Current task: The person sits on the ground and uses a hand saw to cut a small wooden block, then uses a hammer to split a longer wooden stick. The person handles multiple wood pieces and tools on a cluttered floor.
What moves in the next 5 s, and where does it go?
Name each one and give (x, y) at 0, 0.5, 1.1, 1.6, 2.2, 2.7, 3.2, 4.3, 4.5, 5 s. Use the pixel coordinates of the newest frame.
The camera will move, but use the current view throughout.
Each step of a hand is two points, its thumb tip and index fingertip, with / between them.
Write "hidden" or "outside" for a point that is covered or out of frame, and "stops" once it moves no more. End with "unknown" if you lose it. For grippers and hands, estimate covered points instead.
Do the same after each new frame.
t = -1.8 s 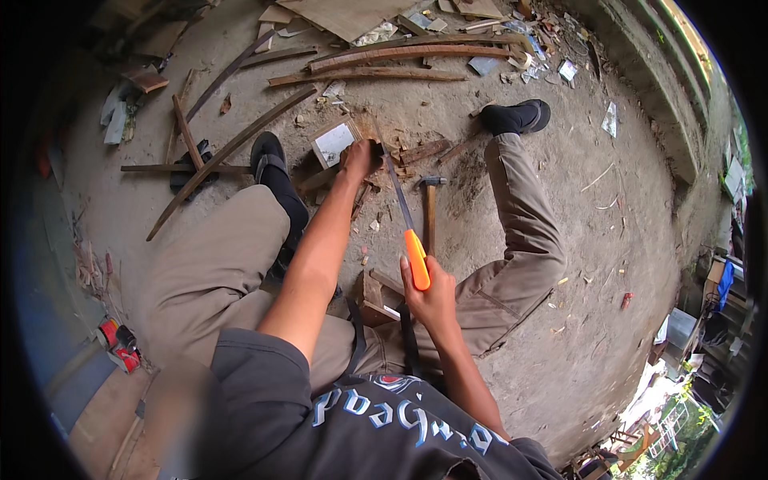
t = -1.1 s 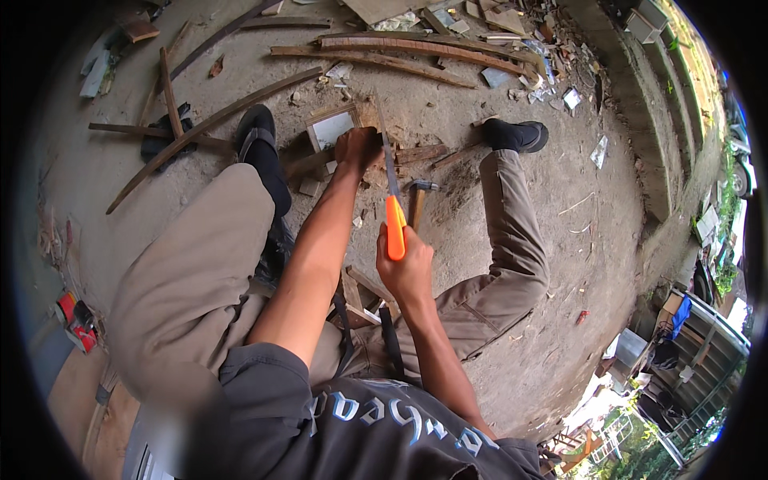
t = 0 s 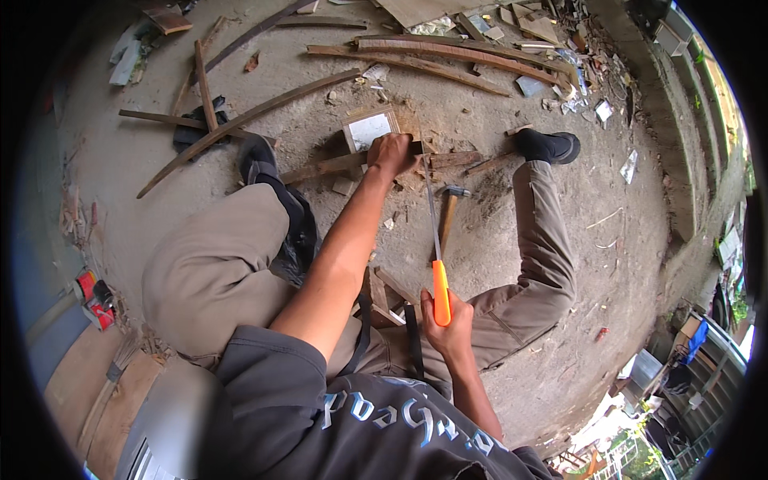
hand saw with orange handle: (437, 250) (428, 178) (423, 167) (417, 134) (416, 122) (418, 136) (430, 213) (442, 278) (422, 159) (430, 235)
straight wooden stick: (336, 166) (344, 162) (339, 162) (331, 160) (333, 161) (334, 160) (333, 161) (343, 160) (344, 153) (336, 152)
left hand: (414, 153)/(406, 150) (416, 149)/(411, 148) (412, 147)/(406, 147) (399, 142)/(391, 140) (400, 145)/(393, 143) (405, 146)/(398, 144) (410, 144)/(402, 143) (410, 148)/(404, 147) (409, 132)/(406, 132) (407, 138)/(400, 128)
right hand: (425, 295)/(433, 303) (419, 215)/(424, 226) (411, 219)/(420, 221) (398, 185)/(407, 191) (397, 167)/(406, 169) (404, 182)/(413, 186) (417, 271)/(425, 259) (430, 322)/(433, 323) (411, 209)/(419, 215) (412, 296)/(422, 300)

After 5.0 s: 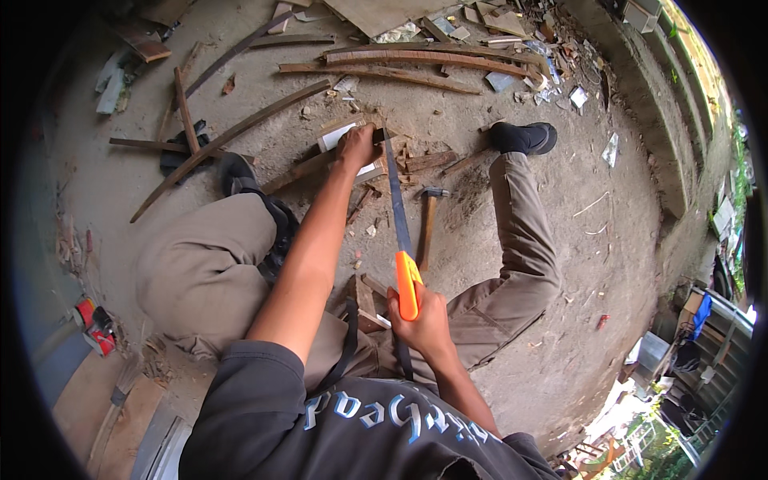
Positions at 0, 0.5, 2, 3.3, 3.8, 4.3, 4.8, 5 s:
hand saw with orange handle: (402, 234) (424, 248) (400, 193) (405, 200) (388, 148) (402, 224) (392, 168) (405, 223)
left hand: (379, 145)/(372, 136) (372, 152)/(370, 138) (379, 144)/(374, 144) (385, 145)/(379, 146) (392, 148)/(384, 147) (386, 152)/(372, 145) (387, 145)/(380, 141) (386, 143)/(373, 138)
right hand: (390, 296)/(401, 299) (415, 311)/(426, 305) (397, 247)/(402, 247) (399, 245)/(409, 257) (376, 197)/(389, 202) (396, 290)/(408, 287) (389, 226)/(396, 221) (401, 276)/(409, 275)

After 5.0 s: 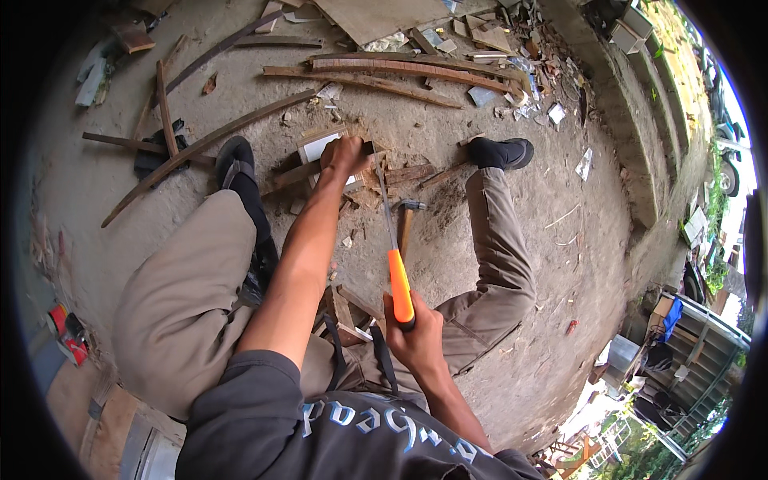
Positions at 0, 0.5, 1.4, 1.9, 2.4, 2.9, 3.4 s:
hand saw with orange handle: (392, 242) (388, 233) (386, 240) (385, 232) (385, 236) (382, 225) (373, 181)
straight wooden stick: (299, 174) (295, 176) (295, 179) (294, 179) (291, 181) (288, 175) (282, 168)
left hand: (366, 156)/(354, 150) (363, 151)/(355, 149) (358, 160)/(352, 159) (365, 159)/(356, 157) (361, 160)/(346, 159) (359, 148)/(349, 142) (350, 138)/(340, 135)
right hand: (388, 294)/(395, 293) (384, 294)/(391, 288) (384, 311)/(386, 303) (385, 307)/(387, 299) (388, 311)/(387, 291) (376, 291)/(382, 277) (364, 250)/(373, 241)

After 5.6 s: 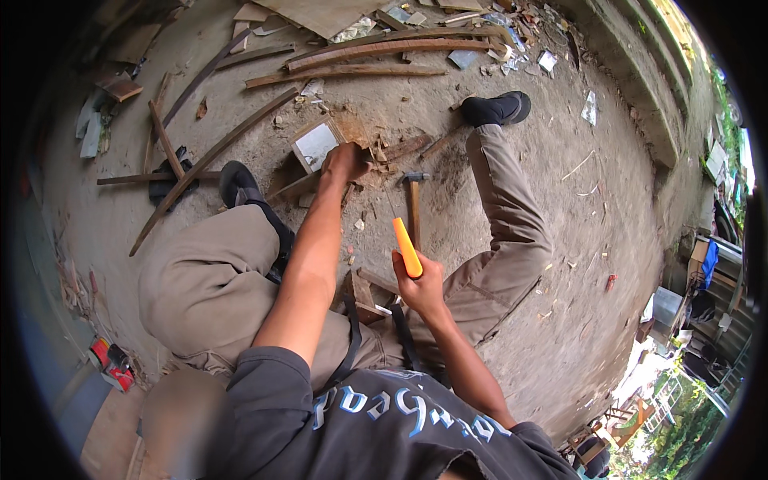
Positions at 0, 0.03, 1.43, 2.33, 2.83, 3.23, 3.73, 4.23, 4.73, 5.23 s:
hand saw with orange handle: (396, 218) (395, 217) (403, 217) (440, 185) (432, 183) (436, 178) (439, 190) stops
straight wooden stick: (300, 186) (301, 186) (319, 177) (303, 185) (299, 182) (300, 186) (295, 188) (317, 183) (197, 154) (206, 217)
left hand: (367, 163)/(362, 159) (368, 163)/(363, 159) (324, 104)/(321, 96) (360, 166)/(348, 141) (367, 154)/(355, 142) (364, 157)/(363, 144) (327, 174)/(316, 158) (343, 137)/(336, 115) (154, 91)/(162, 81) (128, 205)/(136, 193)
right hand: (396, 256)/(400, 260) (394, 256)/(398, 261) (429, 269)/(431, 278) (424, 224)/(432, 221) (420, 231)/(427, 227) (418, 214)/(427, 205) (402, 204)/(406, 202) (396, 202)/(400, 202) (393, 202)/(415, 196) (314, 224)/(329, 178)

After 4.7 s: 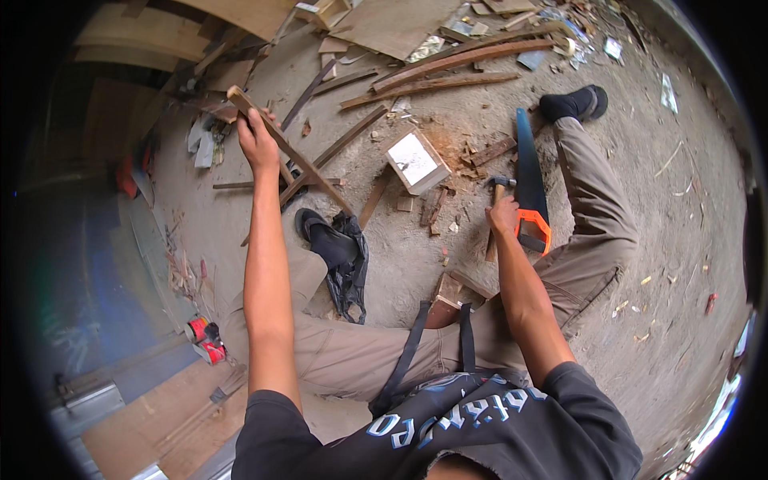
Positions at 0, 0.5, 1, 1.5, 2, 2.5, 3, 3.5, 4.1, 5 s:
straight wooden stick: (294, 156) (307, 211) (377, 186) (388, 177) (397, 132) (432, 172) (446, 185) (445, 195) (463, 170) (487, 154)
T-shaped wooden frame: (306, 176) (306, 176) (306, 176) (310, 184) (261, 202) (254, 195) (284, 203) (272, 215) (273, 171) (275, 144)
left hand: (253, 110)/(259, 103) (239, 197)/(247, 190) (323, 187)/(337, 190) (301, 180)/(310, 193) (259, 196)/(253, 204) (262, 202)/(251, 184) (290, 213)/(282, 192) (250, 206)/(263, 188) (242, 165)/(260, 154) (441, 118)/(442, 90)
right hand: (488, 207)/(509, 202) (403, 221)/(414, 179) (432, 232)/(448, 228) (429, 222)/(438, 224) (429, 211)/(437, 209) (416, 168)/(422, 161) (455, 128)/(464, 115) (462, 143)/(466, 136) (465, 119)/(475, 111) (471, 136)/(481, 122)

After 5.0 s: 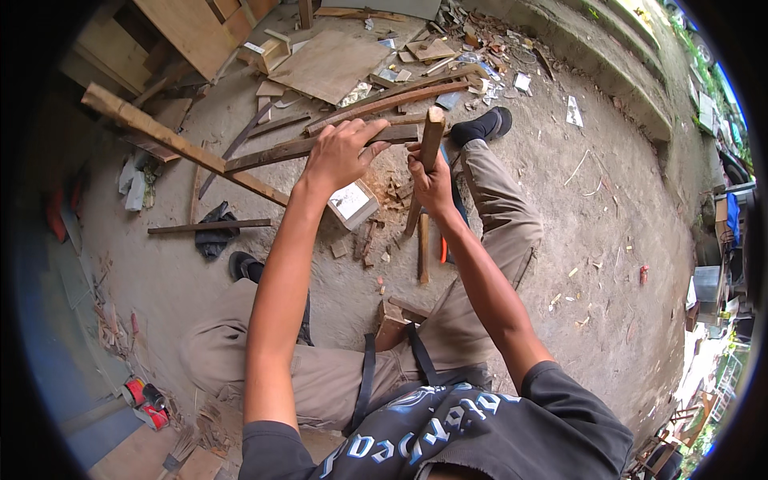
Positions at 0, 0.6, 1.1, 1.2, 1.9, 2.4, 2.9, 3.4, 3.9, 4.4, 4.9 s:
straight wooden stick: (424, 172) (418, 164) (415, 161) (420, 165) (454, 181) (469, 192) (461, 176) (437, 151) (432, 149) (418, 153) (428, 151)
T-shaped wooden frame: (238, 164) (232, 174) (227, 173) (227, 173) (253, 165) (272, 177) (261, 168) (247, 187) (246, 188) (231, 200) (238, 195)
left hand: (384, 145)/(385, 123) (378, 146)/(376, 124) (375, 146)/(372, 123) (377, 146)/(372, 122) (423, 175)/(421, 151) (377, 183)/(360, 159) (240, 146)/(243, 144) (232, 175)/(234, 181) (231, 183)/(238, 187) (214, 194)/(223, 203) (222, 191)/(229, 192)
right hand: (408, 160)/(413, 151) (402, 155)/(408, 147) (401, 171)/(408, 163) (404, 179)/(409, 169) (437, 191)/(436, 177) (466, 174)/(460, 170) (454, 158)/(449, 158) (423, 131)/(425, 137) (401, 162)/(415, 156) (392, 157)/(404, 160) (405, 159)/(409, 161)

